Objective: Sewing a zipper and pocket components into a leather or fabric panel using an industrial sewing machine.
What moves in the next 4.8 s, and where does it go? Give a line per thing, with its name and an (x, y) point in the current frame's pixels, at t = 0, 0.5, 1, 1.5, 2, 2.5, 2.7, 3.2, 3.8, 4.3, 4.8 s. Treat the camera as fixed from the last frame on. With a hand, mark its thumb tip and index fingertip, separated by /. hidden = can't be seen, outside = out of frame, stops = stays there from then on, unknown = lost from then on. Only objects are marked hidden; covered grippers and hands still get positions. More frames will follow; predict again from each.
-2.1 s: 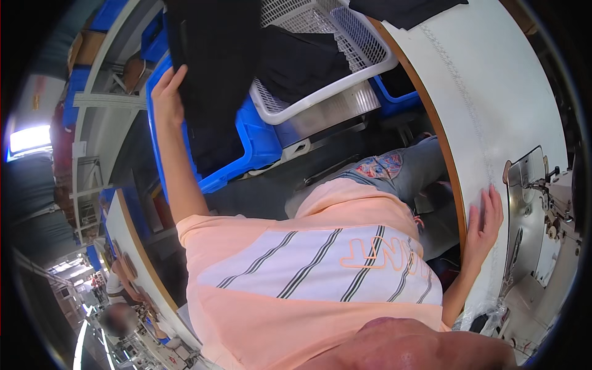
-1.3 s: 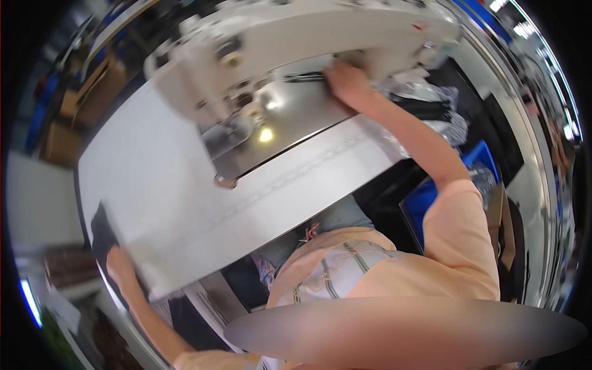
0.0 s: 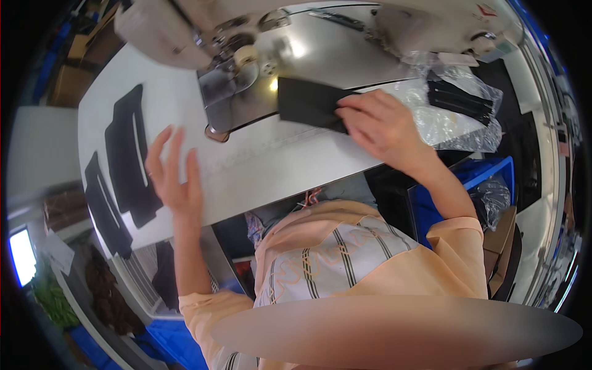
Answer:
black rectangular pocket fabric: (316, 105) (276, 177) (266, 154) (272, 147) (279, 168) (274, 153) (271, 152) (292, 146) (284, 143) stops
black zipper with metal teeth: hidden hidden hidden hidden hidden (471, 112) (499, 113) (274, 155) (272, 150) (269, 150) (267, 150)
left hand: (186, 150)/(178, 128) (240, 217)/(236, 203) (229, 182)/(226, 176) (231, 197)/(237, 184) (252, 178)/(233, 156) (245, 149)/(240, 123) (243, 147)/(235, 124) (250, 146)/(253, 123) (249, 143)/(252, 120) (242, 136)/(248, 121) (241, 133)/(245, 120)
right hand: (352, 125)/(346, 115) (335, 188)/(323, 170) (319, 135)/(323, 132) (268, 223)/(242, 179) (331, 216)/(327, 205) (472, 94)/(466, 85) (488, 88)/(484, 74) (281, 149)/(273, 142) (282, 137)/(260, 116) (282, 132)/(259, 113) (280, 131)/(258, 113)

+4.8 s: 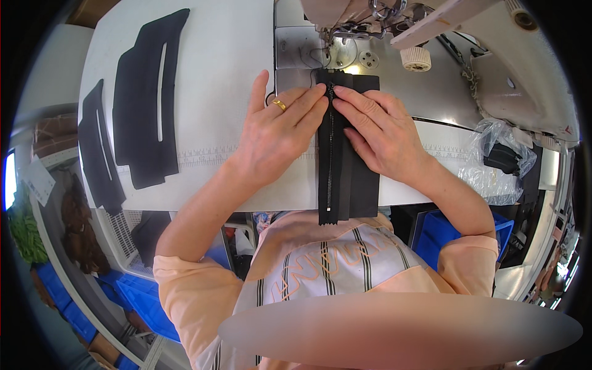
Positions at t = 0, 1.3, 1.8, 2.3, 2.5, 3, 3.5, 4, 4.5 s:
left hand: (306, 114)/(319, 103) (316, 98)/(319, 88) (315, 100)/(317, 91) (323, 127)/(320, 93) (325, 132)/(319, 95) (278, 58)/(265, 28) (320, 42)/(312, 37) (185, 153)/(157, 135) (156, 156)/(142, 125)
right hand: (350, 130)/(339, 103) (341, 214)/(343, 208) (343, 215)/(346, 209) (346, 127)/(348, 104) (344, 126)/(341, 100) (348, 131)/(350, 105) (350, 132)/(352, 104) (348, 129)/(349, 104) (350, 127)/(350, 103)

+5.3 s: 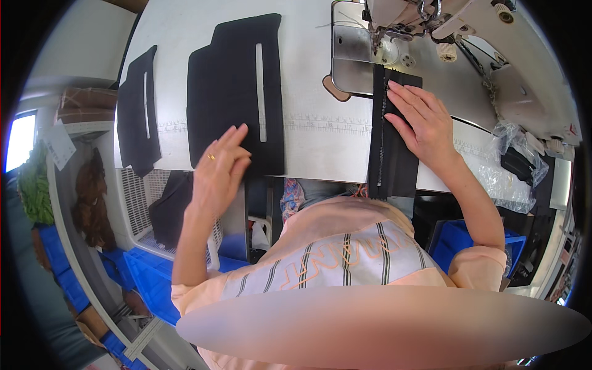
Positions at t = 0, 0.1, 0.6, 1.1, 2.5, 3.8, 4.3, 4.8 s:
black fabric panel with zipper slot: (236, 97) (236, 97) (259, 112) (338, 116) (342, 120) (342, 116) stops
black rectangular pocket fabric: (398, 135) (397, 135) (410, 138) (437, 146) (407, 129) (405, 126) stops
black zipper with metal teeth: (381, 132) (381, 132) (395, 136) (423, 140) (381, 120) stops
left hand: (243, 160)/(244, 146) (252, 176)/(259, 154) (256, 181)/(271, 161) (339, 184)/(355, 168) (339, 196)/(360, 176) (342, 207)/(359, 176) (363, 105)/(371, 87) (371, 93)/(374, 77)
right hand: (390, 115)/(392, 93) (391, 115)/(393, 94) (403, 119)/(407, 99) (434, 126)/(440, 107) (400, 106)/(398, 91) (398, 102)/(396, 86) (395, 105)/(393, 87) (395, 108)/(394, 87)

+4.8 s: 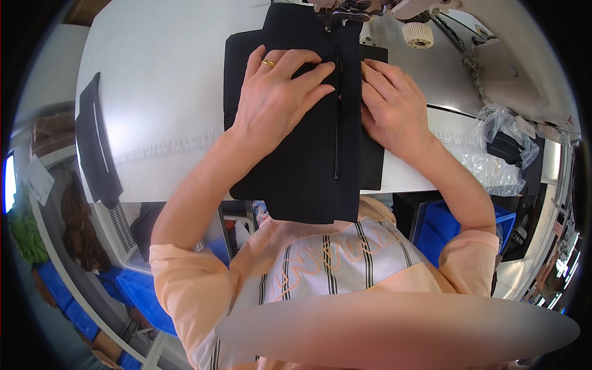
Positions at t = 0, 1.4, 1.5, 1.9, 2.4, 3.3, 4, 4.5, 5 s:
left hand: (325, 89)/(327, 69) (328, 96)/(332, 65) (328, 96)/(332, 66) (327, 95)/(331, 65) (329, 95)/(330, 66) (329, 97)/(335, 65) (329, 94)/(333, 61) (329, 94)/(332, 61) (329, 95)/(331, 57)
right hand: (358, 100)/(353, 76) (360, 100)/(357, 83) (360, 101)/(357, 83) (359, 81)/(360, 69) (366, 86)/(361, 67) (365, 98)/(357, 69) (366, 93)/(357, 67) (367, 98)/(357, 69) (362, 104)/(357, 69)

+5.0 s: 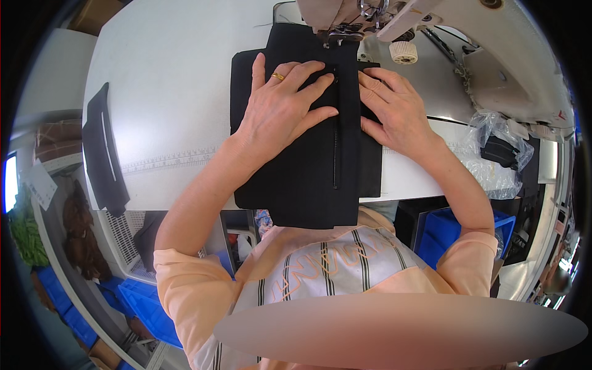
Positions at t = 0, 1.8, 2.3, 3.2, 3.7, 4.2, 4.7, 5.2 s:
black fabric panel with zipper slot: (296, 126) (295, 114) (294, 113) (294, 121) (294, 122) (294, 119) (292, 115) (316, 105)
black rectangular pocket fabric: (369, 133) (368, 114) (368, 113) (368, 124) (368, 125) (369, 126) (366, 114) (391, 112)
black zipper with metal teeth: (336, 129) (336, 111) (337, 110) (335, 121) (336, 123) (336, 123) (332, 112) (359, 107)
left hand: (327, 110)/(328, 75) (329, 94)/(322, 60) (331, 93)/(320, 62) (328, 105)/(323, 74) (328, 107)/(324, 75) (330, 107)/(324, 73) (327, 96)/(318, 65) (350, 88)/(346, 55)

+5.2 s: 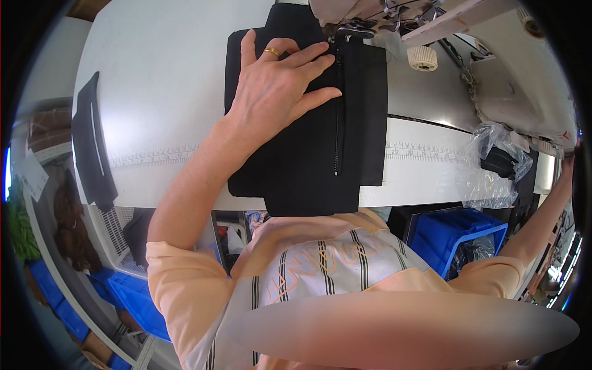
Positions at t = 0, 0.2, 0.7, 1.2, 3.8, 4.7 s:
black fabric panel with zipper slot: (293, 110) (274, 117) stops
black rectangular pocket fabric: (373, 117) (349, 119) (352, 118) (350, 118) (350, 127) (349, 117)
black zipper with metal teeth: (338, 111) (315, 116) stops
left hand: (329, 92)/(326, 57) (308, 98)/(301, 65) (309, 99)/(300, 66) stops

